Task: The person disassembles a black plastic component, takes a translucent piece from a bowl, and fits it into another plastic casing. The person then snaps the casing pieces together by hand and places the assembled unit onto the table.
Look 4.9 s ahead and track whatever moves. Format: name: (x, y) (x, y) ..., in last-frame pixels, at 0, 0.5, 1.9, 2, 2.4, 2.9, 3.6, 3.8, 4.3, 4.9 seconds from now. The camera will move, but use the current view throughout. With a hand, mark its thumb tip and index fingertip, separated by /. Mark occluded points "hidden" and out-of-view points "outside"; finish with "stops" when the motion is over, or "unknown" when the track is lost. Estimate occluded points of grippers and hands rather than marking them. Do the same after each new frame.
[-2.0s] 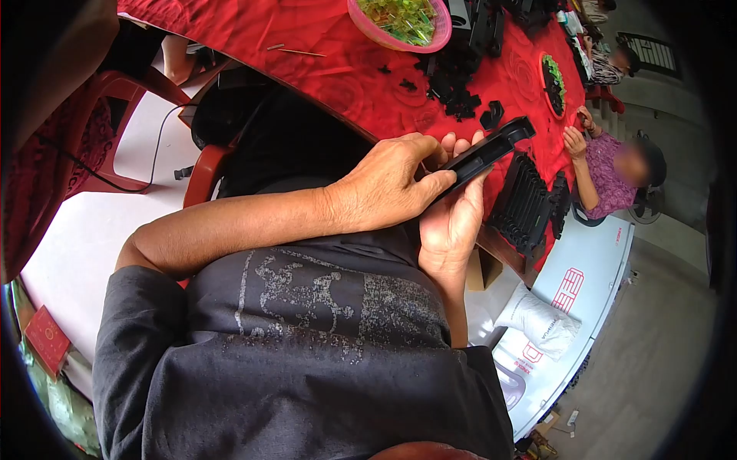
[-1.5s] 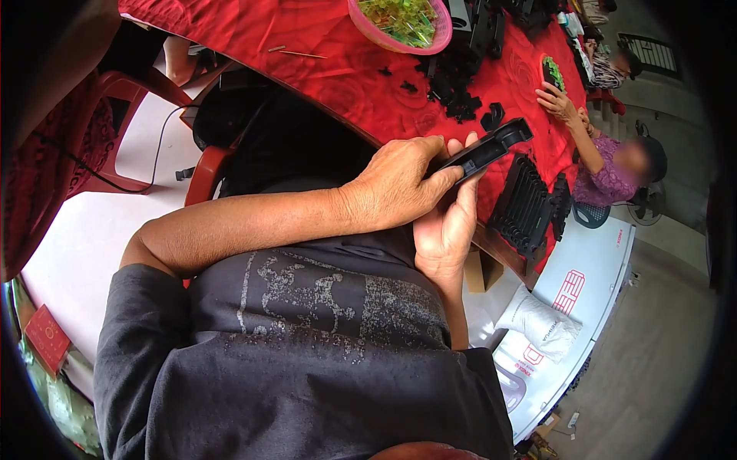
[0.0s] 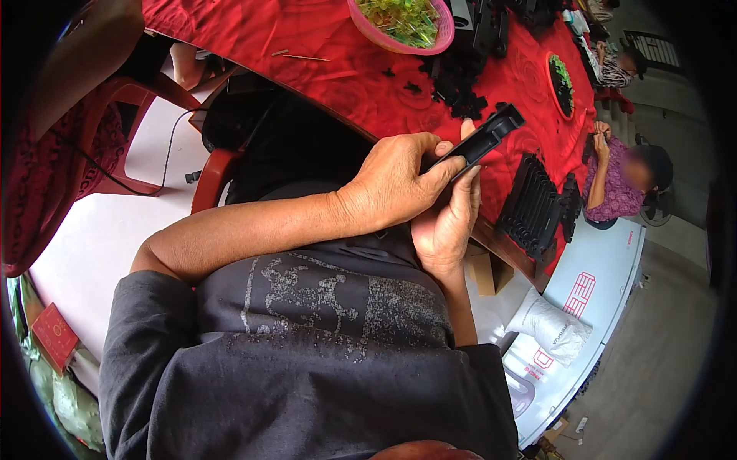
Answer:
long black plastic casing: (456, 162) (457, 160) (449, 162) (450, 161) (450, 158) (448, 161) (455, 174) (456, 173) (456, 171) (459, 178)
left hand: (454, 165)/(439, 162) (461, 161)/(452, 168) (454, 160)/(439, 176) (453, 157)/(442, 179) (450, 157)/(446, 178) (438, 167)/(432, 167) (449, 182)/(434, 177) (445, 182)/(438, 171) (449, 183)/(439, 170) (440, 191)/(443, 163)
right hand: (482, 166)/(464, 127) (483, 163)/(465, 125) (462, 167)/(453, 134) (455, 169)/(447, 141) (455, 170)/(442, 143) (474, 164)/(454, 123) (483, 180)/(463, 131) (484, 182)/(463, 133) (485, 181)/(461, 131) (495, 176)/(463, 137)

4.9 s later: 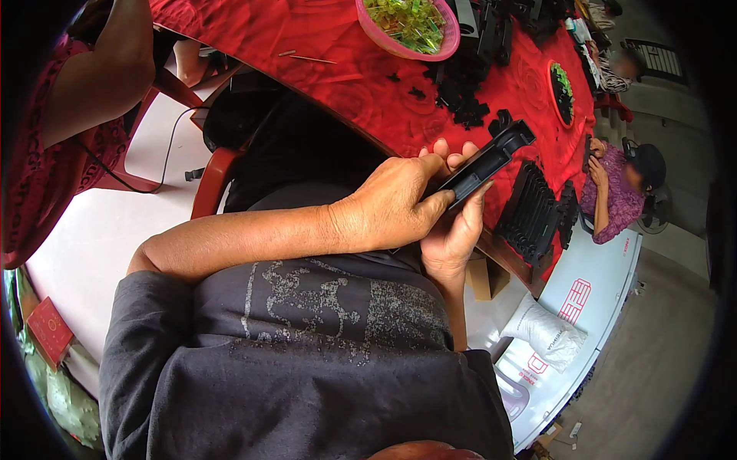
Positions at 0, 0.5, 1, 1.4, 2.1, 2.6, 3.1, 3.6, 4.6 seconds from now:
long black plastic casing: (462, 185) (461, 183) (459, 184) (462, 185) (461, 193) (450, 223) (464, 191) (454, 200) (453, 201)
left hand: (442, 197)/(446, 169) (445, 196)/(442, 174) (440, 201)/(440, 181) (440, 217)/(443, 190) (455, 162)/(480, 113) (432, 212)/(436, 181) (447, 189)/(414, 176) (446, 201)/(432, 193) (449, 199)/(439, 207)
right hand: (497, 183)/(467, 145) (494, 181)/(460, 144) (491, 172)/(457, 140) (496, 171)/(463, 139) (483, 164)/(459, 142) (460, 174)/(426, 178) (498, 211)/(467, 161) (526, 209)/(498, 178) (527, 201)/(493, 178)

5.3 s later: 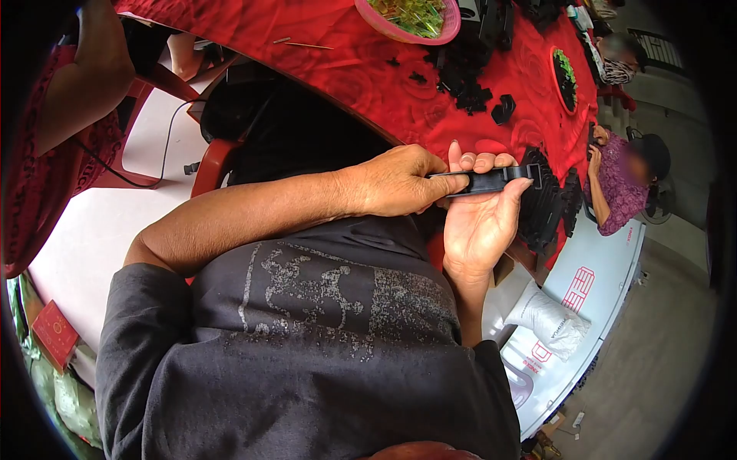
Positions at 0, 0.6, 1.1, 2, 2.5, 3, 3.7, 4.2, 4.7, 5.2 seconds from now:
long black plastic casing: (463, 184) (467, 194) (467, 203) (459, 203) (469, 202) (473, 207) (473, 206) (470, 226) (475, 229) (472, 210)
left hand: (468, 183)/(437, 205) (469, 194)/(447, 206) (464, 204)/(448, 209) (451, 203)/(440, 208) (468, 200)/(459, 204) (470, 203)/(466, 196) (482, 202)/(448, 223) (461, 223)/(445, 227) (468, 227)/(468, 224) (469, 206)/(459, 204)
right hand: (537, 184)/(501, 162) (541, 196)/(501, 174) (541, 208)/(501, 183) (540, 212)/(505, 184) (552, 209)/(516, 181) (555, 209)/(518, 183) (548, 204)/(509, 178) (557, 231)/(506, 200) (554, 240)/(503, 202) (552, 207)/(509, 182)

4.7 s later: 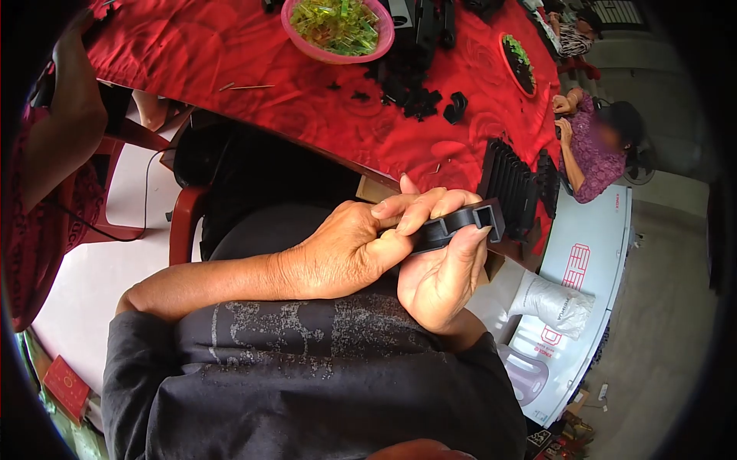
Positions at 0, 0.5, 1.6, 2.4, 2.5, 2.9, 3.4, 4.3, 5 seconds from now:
long black plastic casing: (417, 237) (417, 218) (420, 212) (423, 211) (423, 212) (420, 216) (415, 212) (416, 195) (382, 174)
left hand: (412, 235)/(418, 231) (412, 215)/(409, 213) (417, 211)/(412, 219) (424, 209)/(410, 223) (424, 209)/(405, 228) (410, 214)/(390, 240) (413, 213)/(404, 209) (390, 202)/(369, 197) (384, 146)/(395, 52)
right hand: (496, 233)/(438, 204) (496, 198)/(447, 182) (504, 194)/(456, 171) (500, 192)/(451, 173) (495, 195)/(447, 176) (492, 199)/(443, 180) (490, 192)/(444, 174) (505, 200)/(470, 170) (419, 223)/(414, 169)

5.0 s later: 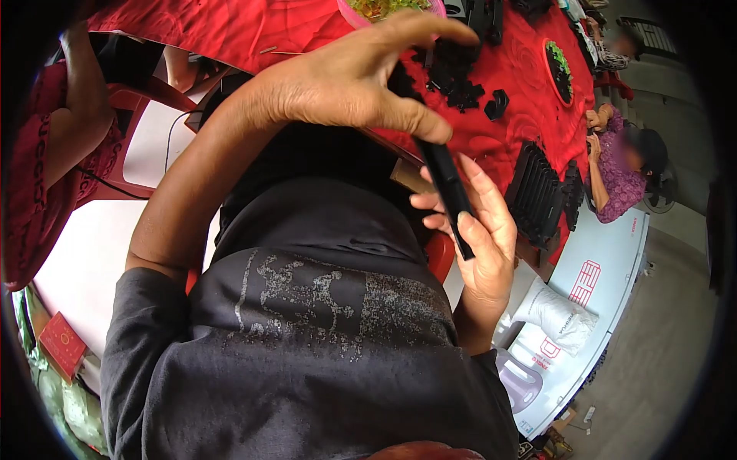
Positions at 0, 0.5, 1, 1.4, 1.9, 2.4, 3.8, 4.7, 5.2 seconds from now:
long black plastic casing: (434, 155) (449, 131) (445, 128) (450, 159) (449, 191) (451, 203) (457, 194) (454, 196) (448, 197)
left hand: (442, 127)/(461, 37) (451, 142)/(438, 109) (439, 139)/(437, 107) (440, 162)/(450, 136) (450, 195)/(447, 185) (454, 203)/(452, 183) (475, 195)/(455, 190) (461, 203)/(472, 196) (452, 202)/(464, 197)
right hand: (464, 211)/(462, 156) (456, 181)/(489, 140) (460, 172)/(463, 148) (546, 151)/(517, 108) (559, 167)/(543, 126) (570, 191)/(552, 143) (532, 169)/(553, 141) (511, 175)/(550, 144) (502, 176)/(546, 144)

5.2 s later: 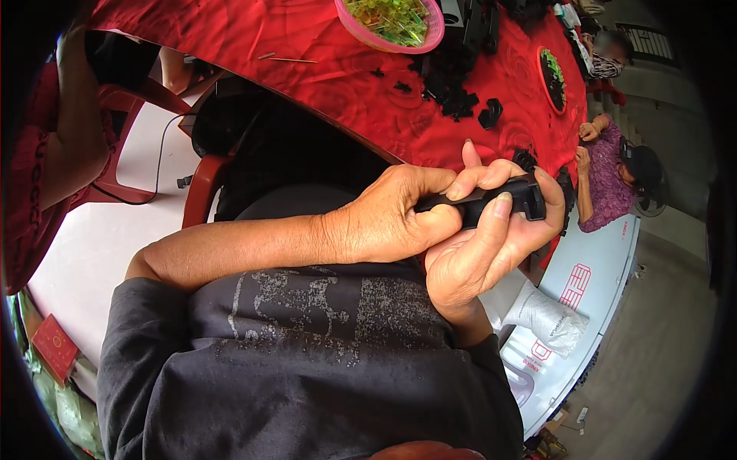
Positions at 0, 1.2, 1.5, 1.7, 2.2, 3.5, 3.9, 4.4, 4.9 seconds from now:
long black plastic casing: (444, 212) (447, 206) (447, 208) (443, 203) (438, 197) (442, 209) (445, 207) (449, 198) (447, 198)
left hand: (448, 216)/(459, 210) (463, 210)/(456, 203) (452, 208)/(461, 209) (443, 205)/(451, 214) (439, 200)/(453, 209) (422, 217)/(427, 198) (418, 210)/(467, 183) (441, 212)/(473, 189) (426, 207)/(463, 160)
right hand: (498, 194)/(542, 163) (520, 189)/(544, 154) (514, 194)/(538, 155) (500, 187)/(533, 151) (485, 179)/(518, 140) (528, 178)/(545, 151) (523, 173)/(539, 146) (522, 170)/(532, 138) (519, 164)/(528, 135)

